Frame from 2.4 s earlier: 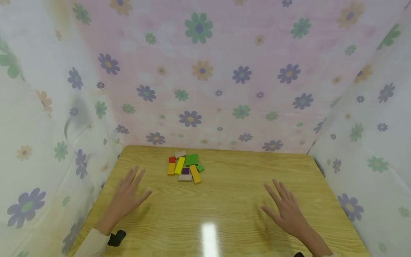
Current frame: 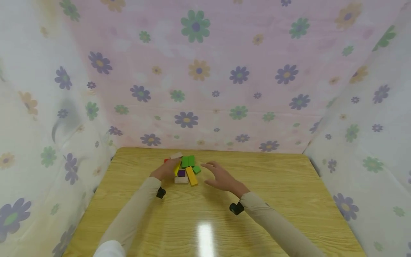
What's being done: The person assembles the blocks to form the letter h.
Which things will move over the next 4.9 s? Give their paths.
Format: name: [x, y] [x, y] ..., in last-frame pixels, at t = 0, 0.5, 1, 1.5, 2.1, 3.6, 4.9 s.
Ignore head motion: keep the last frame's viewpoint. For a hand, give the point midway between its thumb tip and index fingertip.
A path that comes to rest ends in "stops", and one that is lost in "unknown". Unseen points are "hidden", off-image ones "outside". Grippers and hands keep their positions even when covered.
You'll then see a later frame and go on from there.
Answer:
long yellow block: [177, 169] [178, 167] [173, 170] [161, 175] [148, 188] [134, 220] [135, 220]
left hand: [181, 168] [182, 167] [178, 171] [167, 176] [152, 188] [139, 220] [142, 224]
right hand: [206, 173] [201, 171] [194, 176] [194, 178] [193, 179] [193, 181] [196, 178]

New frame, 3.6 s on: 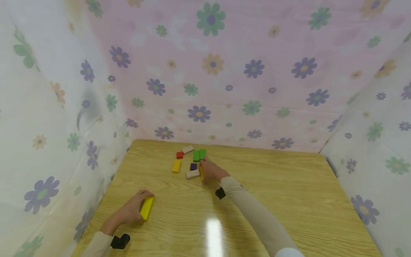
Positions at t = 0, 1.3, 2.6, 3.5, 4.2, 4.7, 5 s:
long orange block: [202, 172] [205, 172] [188, 174] [174, 180] [167, 183] [160, 186] [156, 187]
right hand: [204, 175] [207, 173] [189, 175] [174, 181] [168, 184] [161, 186] [157, 188]

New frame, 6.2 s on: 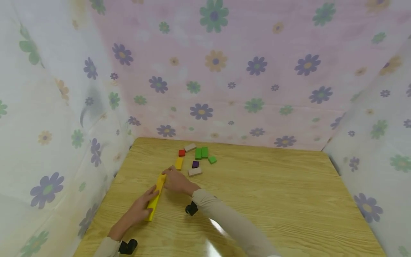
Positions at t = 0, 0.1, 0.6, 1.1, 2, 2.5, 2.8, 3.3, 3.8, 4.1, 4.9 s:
plain wooden block: [195, 171] [195, 171] [193, 172] [192, 172] [195, 171] [194, 172] [194, 170] [195, 173] [196, 172] [192, 169] [179, 164]
right hand: [166, 180] [169, 178] [189, 170] [196, 174] [201, 172] [197, 172] [199, 171] [199, 174] [197, 173] [194, 169] [179, 165]

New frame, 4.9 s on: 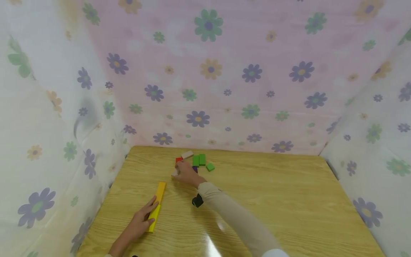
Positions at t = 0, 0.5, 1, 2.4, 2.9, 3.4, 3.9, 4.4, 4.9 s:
plain wooden block: [176, 172] [168, 173] [163, 177] stops
right hand: [176, 173] [169, 174] [164, 178] [174, 170] [186, 162] [189, 158] [184, 158] [190, 158] [190, 157]

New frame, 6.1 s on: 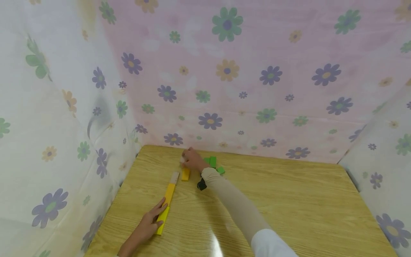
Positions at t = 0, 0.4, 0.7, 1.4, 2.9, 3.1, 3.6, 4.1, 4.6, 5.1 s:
plain wooden block: [183, 159] [177, 166] stops
right hand: [185, 160] [178, 166] [178, 168] [180, 169] [191, 166] [200, 163] [214, 162] [216, 165] [217, 165] [217, 170]

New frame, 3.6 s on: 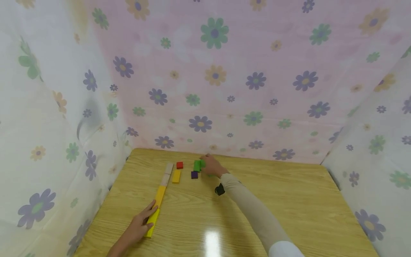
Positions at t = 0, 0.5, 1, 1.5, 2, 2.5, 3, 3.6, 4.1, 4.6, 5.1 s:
green rectangular block: [202, 164] [203, 165] [205, 165] [206, 170] [204, 179] [198, 192] [195, 205] [189, 218] [184, 226] [182, 229] [182, 231]
right hand: [205, 164] [206, 167] [207, 167] [207, 171] [205, 181] [200, 195] [196, 208] [190, 221] [185, 229] [183, 234] [182, 235]

